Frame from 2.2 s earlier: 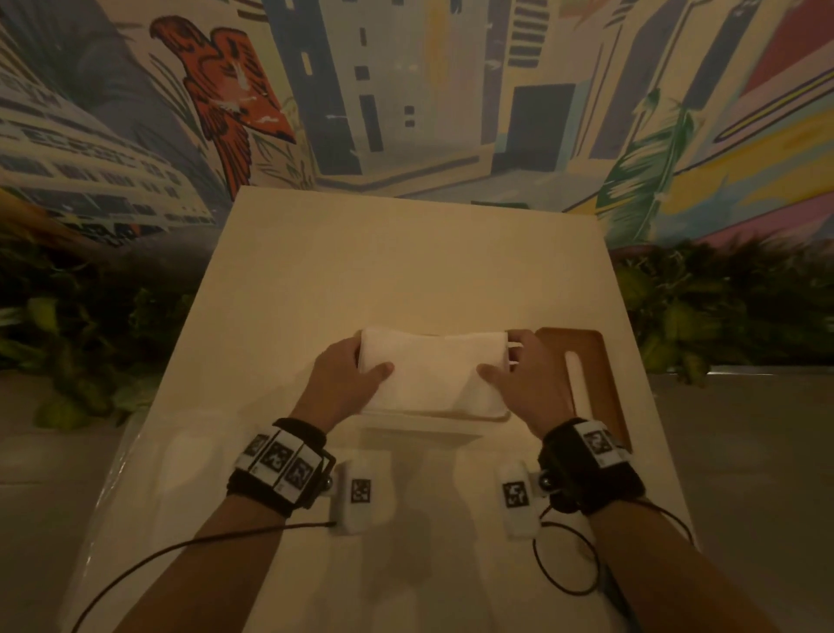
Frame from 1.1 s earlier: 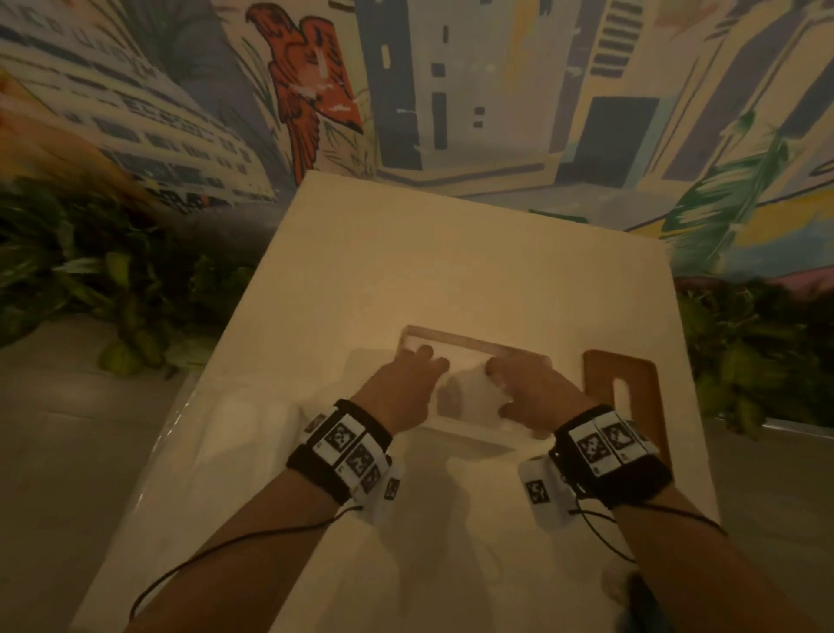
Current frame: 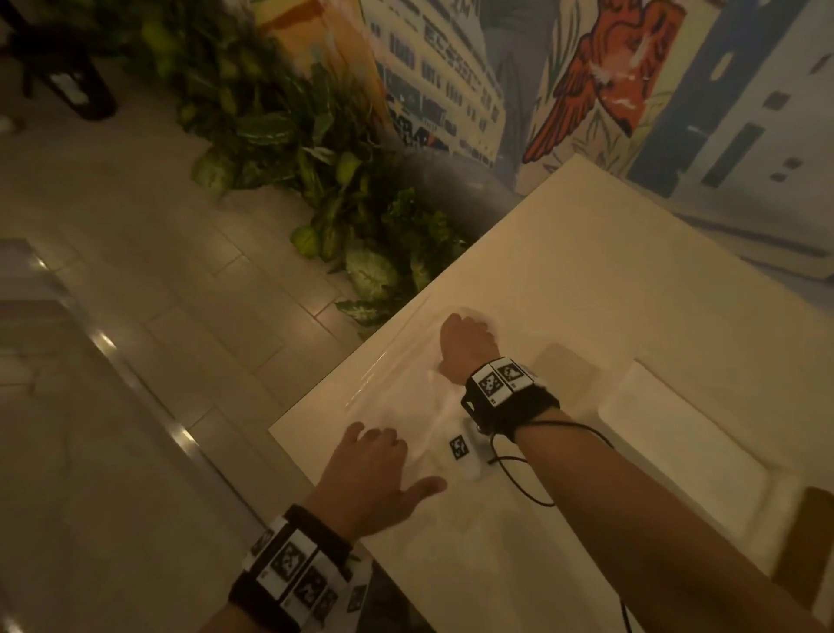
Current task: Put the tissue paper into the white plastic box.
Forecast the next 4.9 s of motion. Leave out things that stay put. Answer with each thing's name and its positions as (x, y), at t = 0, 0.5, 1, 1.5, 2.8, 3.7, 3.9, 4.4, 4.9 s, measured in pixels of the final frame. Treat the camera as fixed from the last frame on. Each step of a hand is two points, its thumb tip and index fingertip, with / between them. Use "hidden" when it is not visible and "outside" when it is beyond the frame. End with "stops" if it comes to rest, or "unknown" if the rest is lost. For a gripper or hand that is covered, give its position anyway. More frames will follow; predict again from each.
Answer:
white tissue stack: (412, 395) (407, 390) (475, 379) (673, 420) (696, 448) (691, 448) (702, 446) (690, 443) (690, 443)
left hand: (448, 483)/(406, 455) (437, 459)/(413, 450) (454, 426)/(465, 362) (623, 379)/(625, 366) (654, 422)/(695, 410) (648, 424)/(680, 415) (669, 427)/(693, 412) (450, 458)/(425, 430) (443, 458)/(394, 469)
right hand: (442, 355)/(454, 324) (433, 361)/(441, 334) (512, 385)/(511, 354) (765, 448)/(804, 425) (743, 500)/(743, 453) (717, 492)/(708, 451) (722, 459)/(723, 430) (460, 353)/(456, 335) (438, 359)/(450, 329)

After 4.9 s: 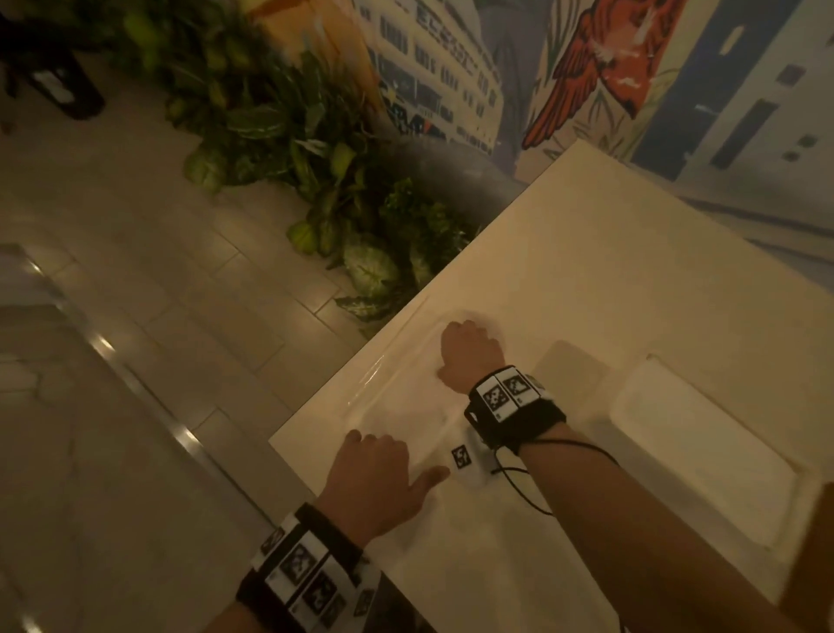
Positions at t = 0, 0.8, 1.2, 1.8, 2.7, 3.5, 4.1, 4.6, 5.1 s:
white tissue stack: (414, 402) (409, 391) (402, 396) (597, 344) (727, 449) (707, 440) (713, 446) (692, 445) (705, 448)
left hand: (449, 468)/(399, 480) (448, 473)/(401, 466) (433, 481)/(407, 453) (529, 386)/(475, 331) (706, 379)/(693, 385) (673, 380)/(657, 369) (668, 377)/(675, 346) (635, 415)/(673, 409) (676, 459)/(684, 448)
right hand: (441, 362)/(452, 330) (433, 373)/(451, 340) (430, 371)/(435, 330) (647, 354)/(661, 315) (800, 478)/(804, 471) (792, 492)/(832, 474) (806, 511)/outside (758, 509)/(735, 476) (730, 511)/(733, 509)

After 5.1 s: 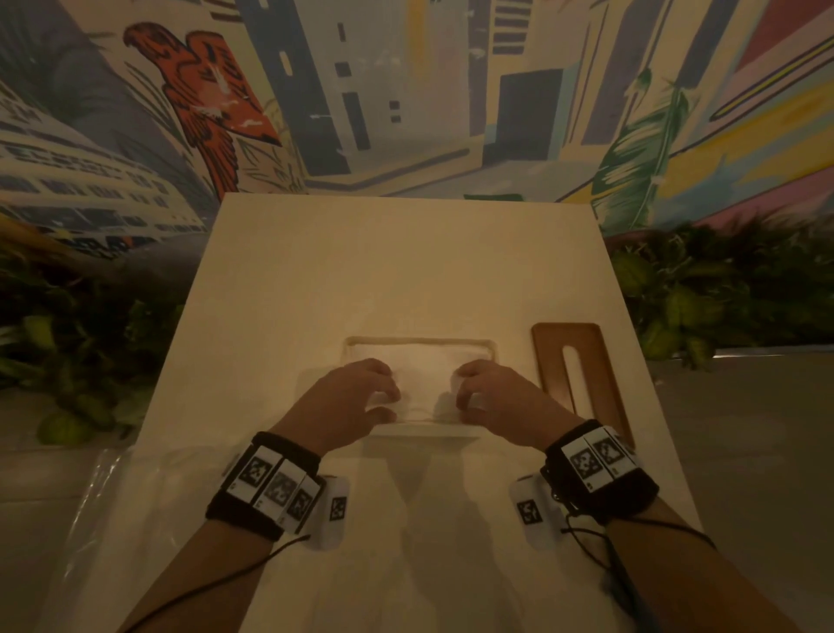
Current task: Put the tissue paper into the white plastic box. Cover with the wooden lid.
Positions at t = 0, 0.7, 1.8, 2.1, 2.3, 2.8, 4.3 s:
slotted wooden lid: (577, 384) (577, 384) (577, 384) (577, 384) (577, 384) (577, 381) (530, 335)
left hand: (396, 414)/(400, 399) (404, 411)/(404, 406) (388, 374)/(383, 374) (389, 375)/(388, 364) (388, 378)/(384, 360) (380, 373)/(340, 333) (354, 380)/(351, 375)
right hand: (458, 416)/(459, 413) (464, 400)/(462, 407) (468, 374)/(468, 375) (453, 379)/(450, 366) (418, 419)/(417, 389) (567, 377)/(587, 364) (542, 388)/(539, 363)

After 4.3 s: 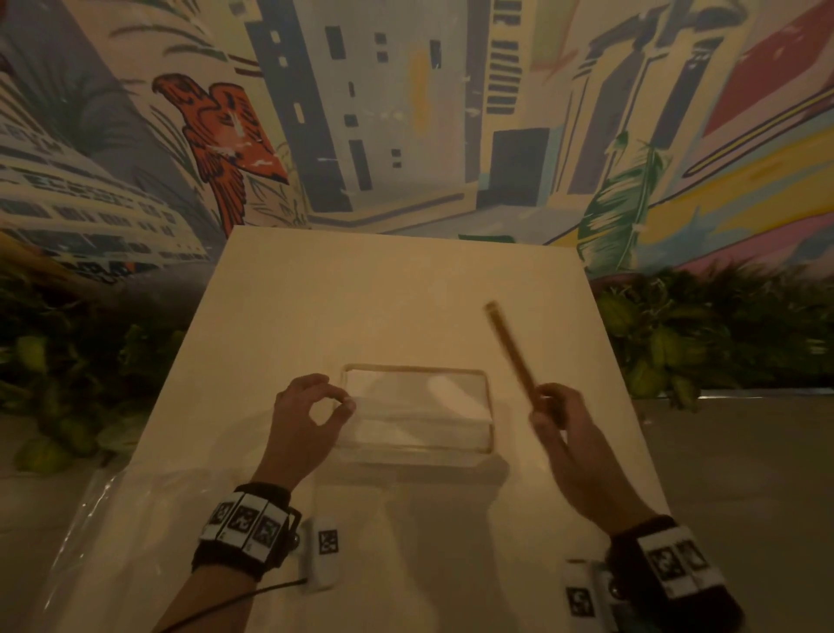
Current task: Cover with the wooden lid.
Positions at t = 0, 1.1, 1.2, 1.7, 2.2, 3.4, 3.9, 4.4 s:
slotted wooden lid: (519, 365) (415, 403) (413, 403) stops
left hand: (351, 406)/(349, 401) (337, 388)/(328, 363) (362, 409)/(343, 354) (383, 455)/(388, 350) (386, 451)/(389, 352) (385, 458)/(386, 354) (389, 442)/(372, 349) (332, 569)/(328, 536)
right hand: (530, 415)/(527, 392) (427, 452)/(431, 414) (425, 453)/(429, 416) (426, 460)/(426, 411) (454, 458)/(456, 356) (452, 464)/(457, 358) (432, 416)/(438, 376) (421, 405)/(420, 403)

